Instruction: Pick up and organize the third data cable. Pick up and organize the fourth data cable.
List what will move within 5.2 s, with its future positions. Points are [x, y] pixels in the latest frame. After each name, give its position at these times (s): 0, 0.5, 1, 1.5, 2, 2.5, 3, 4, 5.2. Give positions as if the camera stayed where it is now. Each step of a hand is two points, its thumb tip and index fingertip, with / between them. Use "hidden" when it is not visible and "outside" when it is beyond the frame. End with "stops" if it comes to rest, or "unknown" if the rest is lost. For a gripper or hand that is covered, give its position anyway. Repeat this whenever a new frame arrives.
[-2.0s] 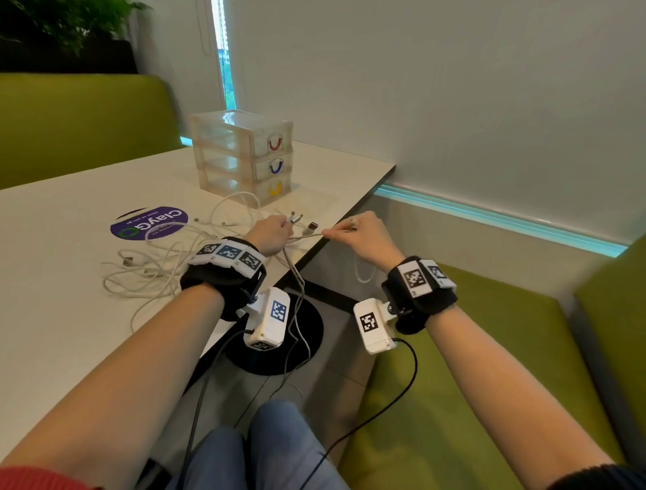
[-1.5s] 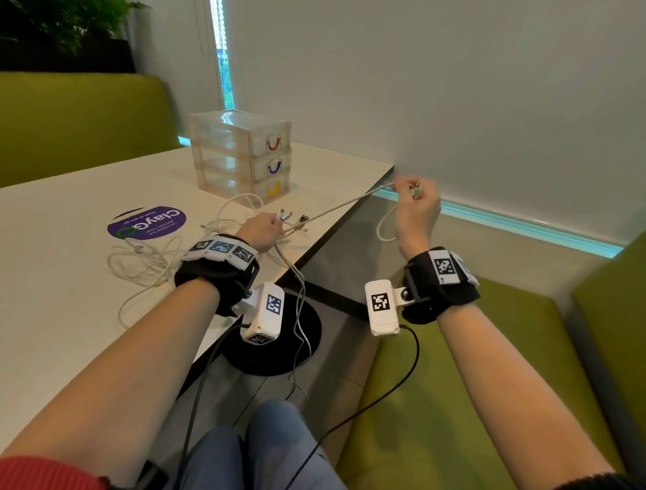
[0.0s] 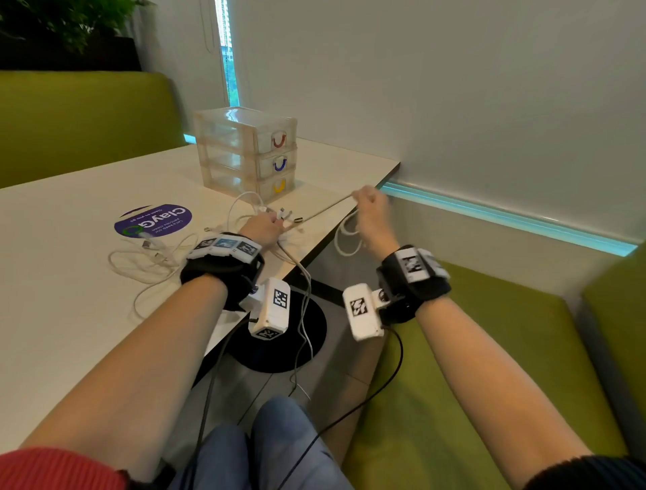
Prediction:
bundle of white data cables: [279, 232] [281, 231] [281, 232] [280, 234] [277, 230] [279, 225] [282, 231] [332, 203] [332, 190]
white data cable: [350, 214] [350, 226] [319, 273] [326, 284] [334, 233] [338, 242] [423, 196] [341, 254] hidden
left hand: [282, 219]/[280, 230] [284, 224]/[283, 232] [286, 222]/[281, 234] [285, 223]/[283, 232] [277, 216]/[278, 225] [284, 211]/[291, 224] [284, 216]/[281, 227] [331, 169]/[343, 184] [329, 139]/[344, 159]
right hand: [352, 191]/[349, 208] [341, 193]/[344, 190] [298, 257]/[311, 271] [297, 294]/[313, 291] [324, 229]/[340, 248] [328, 241]/[335, 243] [420, 169]/[421, 183] [358, 210]/[341, 187] [330, 263]/[321, 271]

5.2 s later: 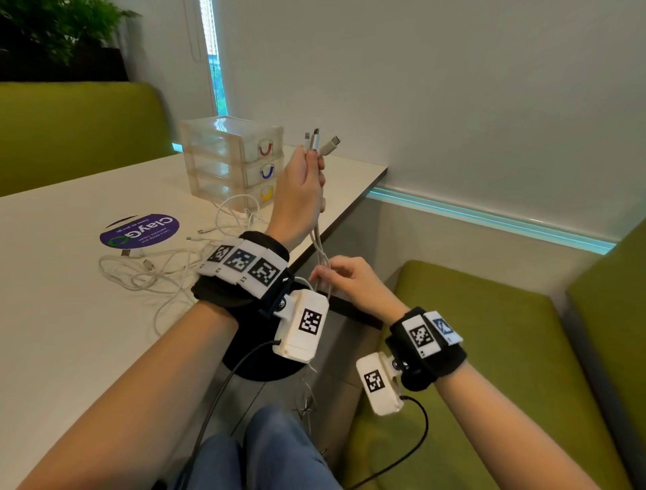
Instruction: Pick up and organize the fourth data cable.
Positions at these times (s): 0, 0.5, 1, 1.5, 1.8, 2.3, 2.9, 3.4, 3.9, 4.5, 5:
bundle of white data cables: [316, 197] [313, 197] [309, 212] [316, 209] [310, 198] [294, 192] [274, 194] [257, 224] [255, 212] [303, 212] [271, 231]
white USB data cable: hidden hidden [344, 245] [320, 238] [319, 242] [314, 233] [306, 260] [315, 289] [324, 251] [313, 273] [332, 251]
left hand: [311, 148]/[326, 167] [315, 148]/[318, 167] [318, 178]/[321, 194] [327, 200]/[330, 205] [314, 172]/[318, 180] [296, 154]/[304, 173] [271, 145]/[281, 164] [264, 195]/[264, 202] [255, 177]/[259, 189] [308, 178]/[317, 193] [275, 200]/[279, 222]
right hand: [317, 269]/[308, 277] [311, 310]/[305, 304] [352, 236]/[332, 234] [318, 217]/[311, 228] [314, 223]/[306, 240] [306, 218]/[311, 235] [287, 276]/[292, 273] [292, 302]/[303, 309] [318, 256]/[331, 258] [313, 209]/[301, 209] [349, 205]/[332, 206]

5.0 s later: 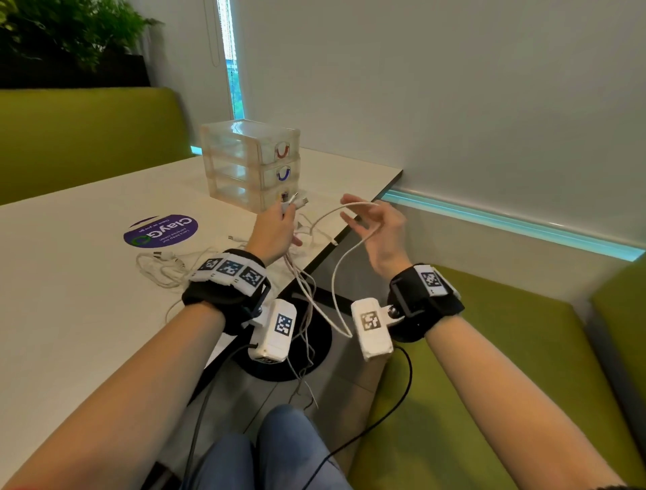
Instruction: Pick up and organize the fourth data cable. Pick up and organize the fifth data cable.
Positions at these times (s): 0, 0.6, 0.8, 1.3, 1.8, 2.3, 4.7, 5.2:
bundle of white data cables: [288, 232] [290, 243] [294, 244] [286, 250] [307, 219] [358, 207] [297, 245] [297, 248]
white USB data cable: [348, 253] [356, 288] [355, 299] [370, 282] [361, 346] hidden hidden hidden
thin white data cable: hidden hidden hidden hidden hidden [227, 262] [346, 235] [313, 248]
left hand: [293, 202]/[296, 223] [297, 225]/[291, 234] [299, 228]/[299, 227] [284, 241]/[275, 248] [303, 199]/[306, 203] [369, 175]/[374, 188] [303, 225]/[297, 242] [290, 233]/[291, 228]
right hand: [366, 207]/[349, 208] [345, 233]/[345, 237] [318, 249]/[329, 237] [360, 201]/[366, 211] [340, 296]/[351, 307] [345, 230]/[340, 239] [353, 206]/[352, 212] [312, 240]/[327, 258]

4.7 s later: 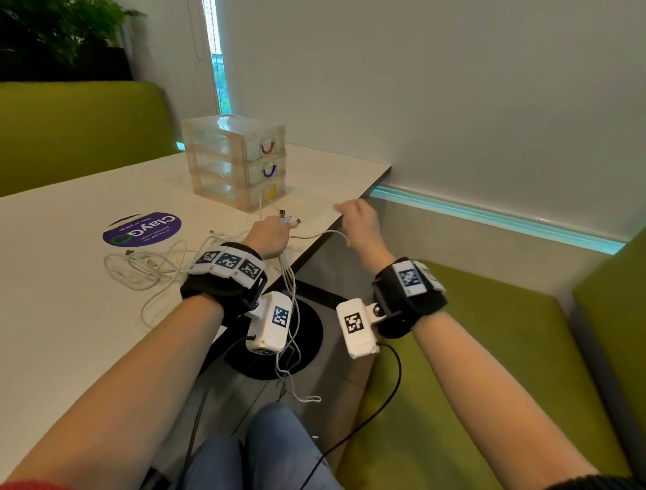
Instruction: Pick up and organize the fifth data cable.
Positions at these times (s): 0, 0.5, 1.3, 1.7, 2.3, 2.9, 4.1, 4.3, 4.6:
bundle of white data cables: [283, 242] [282, 245] [274, 246] [273, 246] [271, 247] [271, 249] [275, 253] stops
thin white data cable: [331, 232] [298, 245] [315, 278] [314, 278] [394, 207] [328, 270] [398, 218] [359, 232] [344, 303]
left hand: [288, 223]/[283, 240] [274, 230]/[276, 226] [271, 232]/[266, 237] [273, 237]/[268, 240] [269, 239]/[262, 244] [266, 239]/[264, 240] [269, 245]/[264, 248] stops
right hand: [338, 203]/[337, 209] [297, 237]/[312, 255] [310, 247]/[300, 249] [291, 257]/[295, 259] [415, 193]/[411, 201] [309, 253]/[316, 259] [412, 183]/[419, 191] [361, 211]/[366, 218] [310, 290]/[319, 291]

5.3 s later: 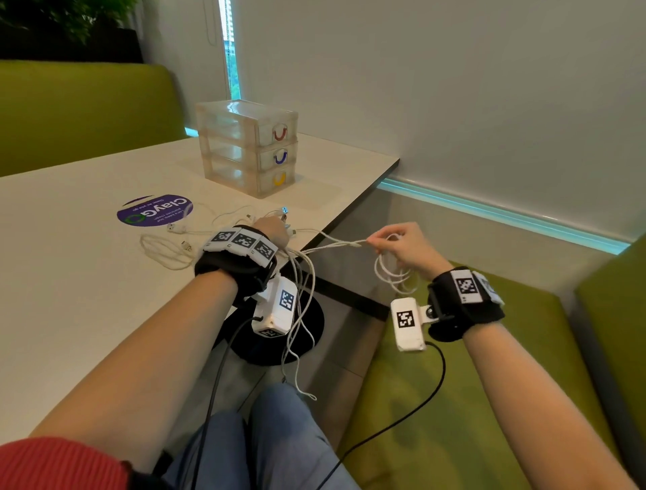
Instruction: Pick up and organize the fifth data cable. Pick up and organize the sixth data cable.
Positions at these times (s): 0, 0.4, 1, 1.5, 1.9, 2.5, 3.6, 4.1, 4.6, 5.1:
bundle of white data cables: [284, 238] [286, 236] [302, 219] [361, 238] [351, 239] [339, 221] [334, 194] [333, 175] [354, 206] [357, 218]
thin white data cable: [389, 263] [445, 212] [413, 229] [394, 241] [382, 240] [363, 279] [376, 286] [352, 302] hidden hidden
left hand: [280, 235]/[273, 240] [281, 233]/[275, 234] [299, 204]/[297, 199] [375, 212]/[372, 225] [360, 210]/[361, 223] [339, 198]/[343, 202] [337, 167]/[342, 172] [338, 150]/[344, 147] [365, 182]/[364, 182] [368, 197]/[367, 205]
right hand: [364, 240]/[363, 244] [461, 175]/[458, 177] [414, 187]/[411, 189] [408, 186]/[381, 212] [402, 178]/[369, 202] [394, 194]/[376, 189] [364, 251]/[364, 263] [344, 303]/[346, 309] [340, 246]/[333, 233] [335, 241]/[342, 225]

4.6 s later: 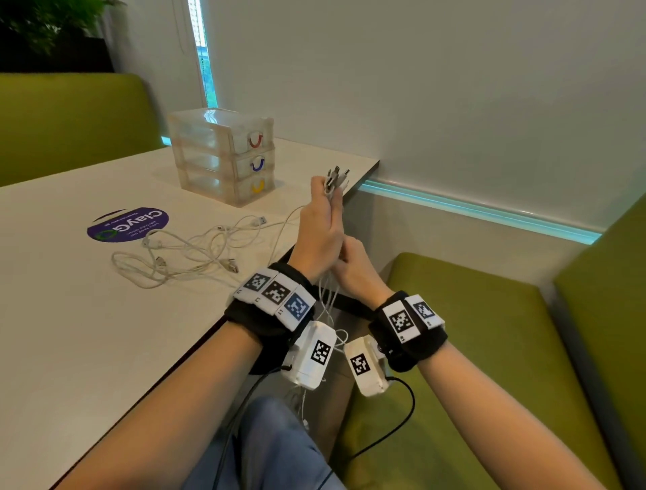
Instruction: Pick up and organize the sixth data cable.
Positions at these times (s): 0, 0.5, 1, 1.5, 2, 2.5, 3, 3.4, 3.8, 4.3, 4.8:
bundle of white data cables: [331, 212] [335, 224] [323, 236] [264, 226] [260, 225] [259, 221] [258, 217] [256, 219] [247, 228] [261, 228] [262, 224]
tangled white data cable: [185, 255] [185, 255] [185, 255] [185, 255] [185, 255] [185, 255] [138, 250] [264, 212] [275, 220] [299, 224] [277, 241]
left hand: [340, 187]/[339, 188] [344, 203]/[344, 210] [329, 209]/[329, 221] [271, 196]/[272, 208] [269, 195]/[273, 204] [266, 188]/[273, 210] [263, 180]/[267, 203] [261, 184]/[266, 196] [247, 202]/[252, 214] [255, 212]/[257, 215] [268, 193]/[268, 210]
right hand: [320, 252]/[312, 240] [314, 248]/[321, 231] [312, 254]/[322, 219] [268, 261]/[257, 245] [267, 241]/[269, 235] [242, 264]/[252, 269] [249, 252]/[261, 256] [281, 214]/[284, 218] [320, 195]/[318, 196] [339, 200]/[334, 198] [269, 253]/[275, 252]

